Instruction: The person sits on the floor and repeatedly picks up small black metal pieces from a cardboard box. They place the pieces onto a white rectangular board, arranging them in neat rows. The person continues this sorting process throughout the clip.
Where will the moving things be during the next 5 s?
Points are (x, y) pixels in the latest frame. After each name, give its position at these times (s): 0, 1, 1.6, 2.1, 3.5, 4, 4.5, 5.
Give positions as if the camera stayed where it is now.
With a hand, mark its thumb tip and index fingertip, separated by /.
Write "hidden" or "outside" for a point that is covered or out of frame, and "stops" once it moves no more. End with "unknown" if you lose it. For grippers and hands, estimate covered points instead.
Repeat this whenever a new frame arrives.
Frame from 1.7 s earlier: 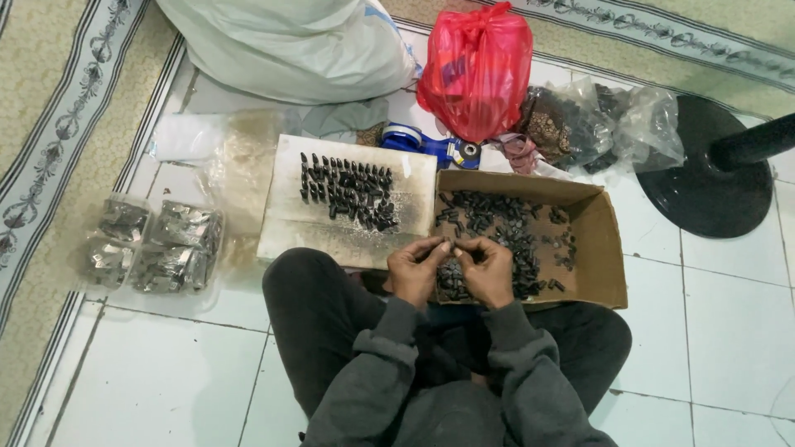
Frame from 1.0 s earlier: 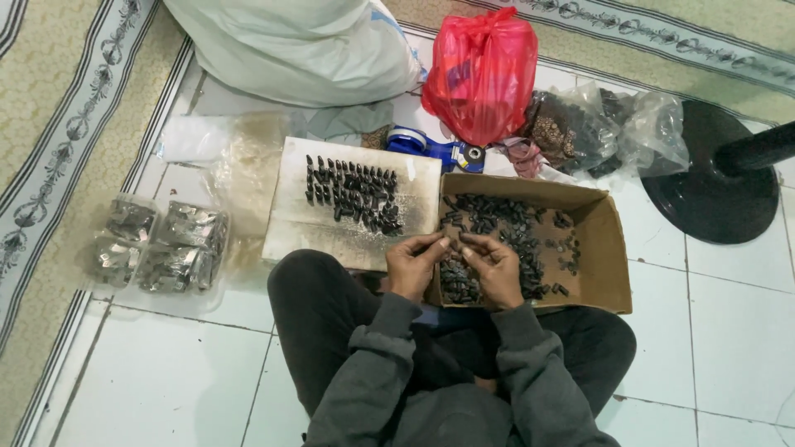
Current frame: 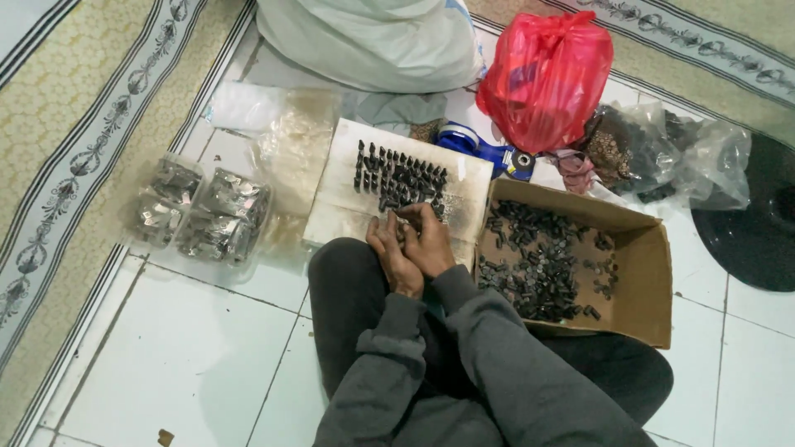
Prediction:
left hand: (378, 228)/(374, 219) (516, 269)/(510, 254) (506, 243)/(490, 235) (509, 230)/(505, 225) (501, 265)/(493, 260) stops
right hand: (406, 227)/(403, 209) (530, 260)/(534, 255) (514, 257)/(513, 251) (514, 261)/(514, 259) (506, 268)/(508, 263) (511, 267)/(507, 259) (504, 263)/(507, 256) (499, 271)/(506, 265)

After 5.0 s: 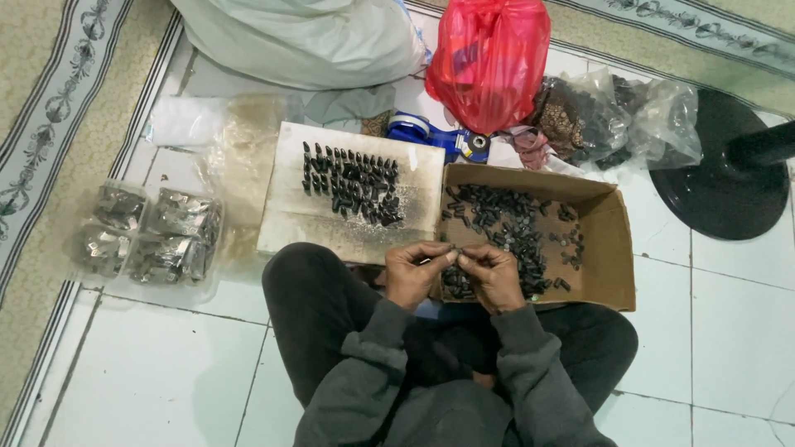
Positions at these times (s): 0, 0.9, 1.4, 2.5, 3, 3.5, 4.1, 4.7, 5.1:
small black metal piece: (457, 251) (354, 220) (349, 217) hidden hidden hidden hidden hidden hidden
small black metal piece: hidden hidden hidden hidden hidden hidden hidden (490, 217) (461, 228)
left hand: (453, 251)/(447, 246) (330, 237)/(324, 224) (315, 214)/(337, 210) (470, 220)/(467, 209) (463, 207)/(460, 203) (462, 221)/(457, 219) (460, 226)/(456, 223) (470, 226)/(469, 222) (450, 234)/(445, 227)
right hand: (456, 258)/(463, 251) (362, 228)/(361, 210) (354, 232)/(353, 213) (481, 234)/(480, 227) (475, 228)/(477, 221) (478, 209)/(481, 204) (474, 204)/(480, 208) (495, 220)/(502, 212) (465, 234)/(471, 226)

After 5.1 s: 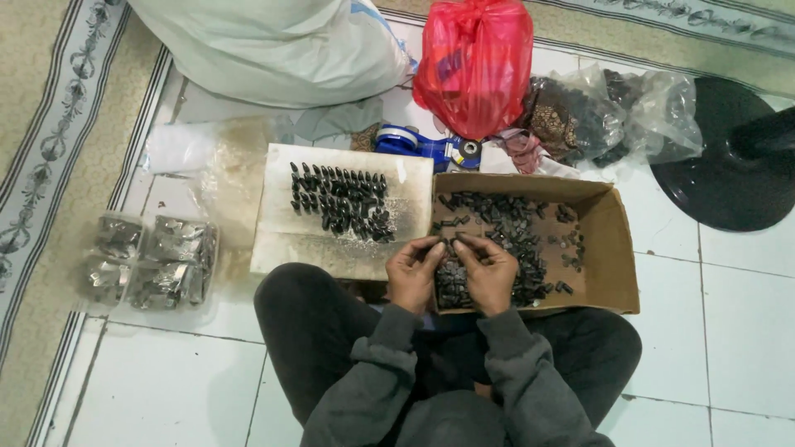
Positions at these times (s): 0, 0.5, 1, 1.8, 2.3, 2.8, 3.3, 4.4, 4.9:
small black metal piece: (451, 238) (432, 251) (431, 261) (383, 244) (352, 239) hidden hidden hidden hidden
left hand: (441, 246)/(436, 238) (427, 259)/(420, 253) (426, 263)/(421, 255) (372, 263)/(370, 251) (324, 265)/(335, 248) (363, 264)/(359, 249) (471, 242)/(464, 232) (484, 226)/(475, 229) (461, 230)/(458, 221)
right hand: (455, 245)/(461, 237) (437, 253)/(441, 247) (434, 266)/(435, 259) (390, 252)/(392, 244) (362, 255)/(355, 250) (396, 264)/(393, 259) (493, 235)/(495, 229) (498, 213)/(499, 212) (482, 232)/(490, 221)

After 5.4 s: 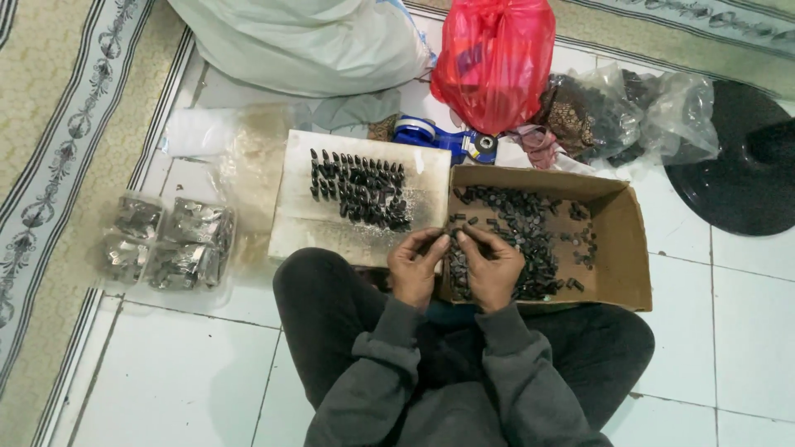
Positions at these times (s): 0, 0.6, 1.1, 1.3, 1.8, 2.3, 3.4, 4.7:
small black metal piece: (453, 231) (453, 247) (444, 237) (444, 238) (446, 243) (418, 237) (362, 227) (362, 227)
left hand: (448, 238)/(438, 230) (449, 249)/(442, 241) (439, 241)/(430, 234) (438, 243)/(429, 237) (442, 246)/(433, 242) (406, 242)/(397, 239) (417, 247)/(411, 236) (482, 206)/(475, 200)
right hand: (462, 233)/(466, 227) (458, 254)/(457, 247) (447, 244)/(448, 232) (451, 241)/(453, 233) (453, 241)/(451, 235) (421, 239)/(422, 233) (467, 239)/(463, 230) (499, 214)/(504, 211)

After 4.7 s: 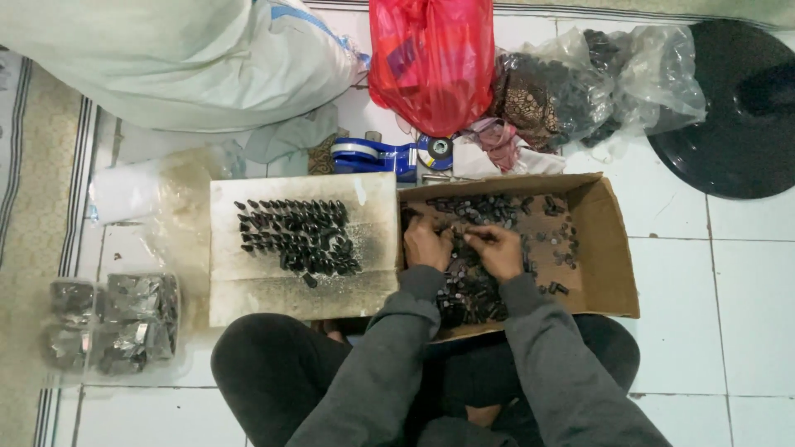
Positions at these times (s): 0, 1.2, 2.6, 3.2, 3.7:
small black metal piece: (462, 232) (411, 314) (408, 329) (357, 300) (282, 276)
left hand: (445, 230)/(437, 224) (402, 321)/(400, 309) (399, 341)/(398, 330) (361, 332)/(353, 301) (287, 300)/(244, 283)
right hand: (466, 236)/(472, 230) (426, 312)/(423, 307) (414, 329)/(414, 318) (368, 300)/(368, 291) (294, 280)/(288, 267)

